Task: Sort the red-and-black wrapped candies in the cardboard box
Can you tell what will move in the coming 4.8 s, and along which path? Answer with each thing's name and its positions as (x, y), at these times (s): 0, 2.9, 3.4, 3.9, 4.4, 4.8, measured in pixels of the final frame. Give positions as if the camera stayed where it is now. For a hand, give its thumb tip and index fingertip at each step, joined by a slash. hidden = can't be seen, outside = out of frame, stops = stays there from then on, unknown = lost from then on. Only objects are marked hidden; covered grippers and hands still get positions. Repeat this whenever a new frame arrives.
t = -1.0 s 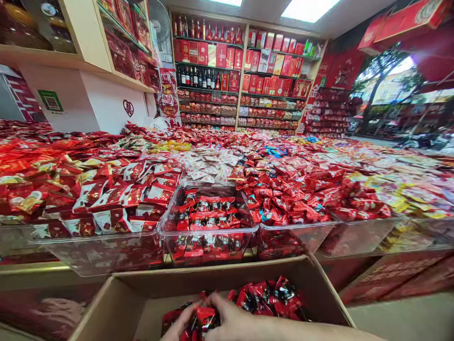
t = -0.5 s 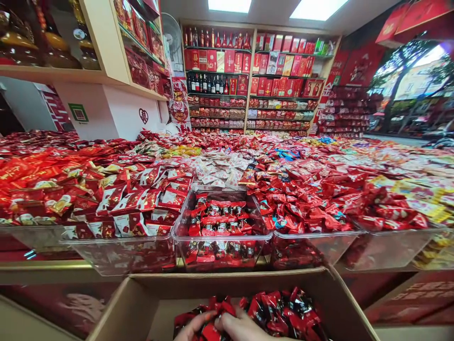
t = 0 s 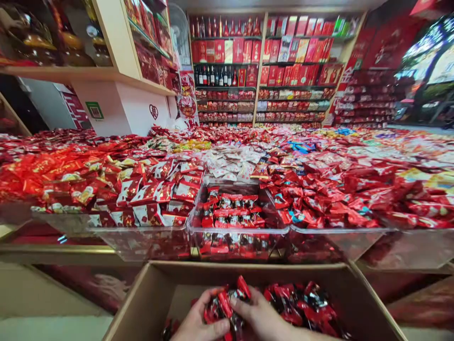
handful of red-and-black wrapped candies: (227, 307) hidden (228, 321) (223, 311) (222, 318) (224, 332)
right hand: (230, 295)/(227, 292) (223, 189)/(226, 190) outside/(232, 319) (234, 317)/(233, 289) (235, 306)/(236, 294) (241, 322)/(230, 318)

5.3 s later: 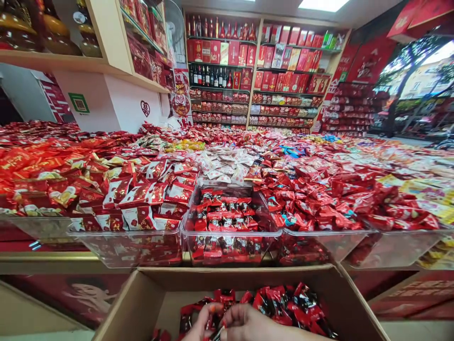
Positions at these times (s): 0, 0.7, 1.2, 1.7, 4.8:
handful of red-and-black wrapped candies: (214, 327) (213, 327) (209, 323) (214, 315) hidden
right hand: (221, 338)/(222, 322) (227, 302)/(231, 297) (220, 317)/(228, 314) (226, 308)/(216, 301) unknown

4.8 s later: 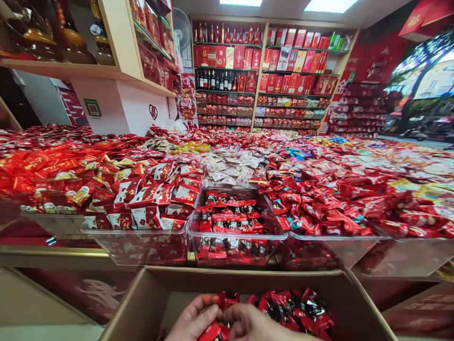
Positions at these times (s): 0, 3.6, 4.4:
handful of red-and-black wrapped candies: hidden (219, 330) (207, 322)

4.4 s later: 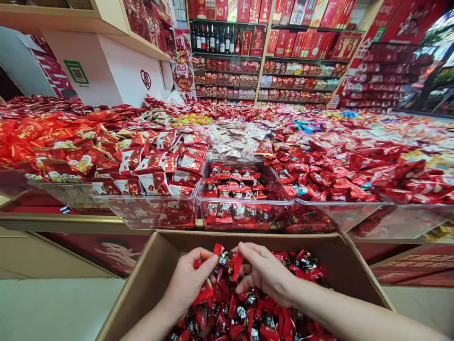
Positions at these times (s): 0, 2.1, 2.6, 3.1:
handful of red-and-black wrapped candies: (215, 270) hidden (226, 260) (226, 259)

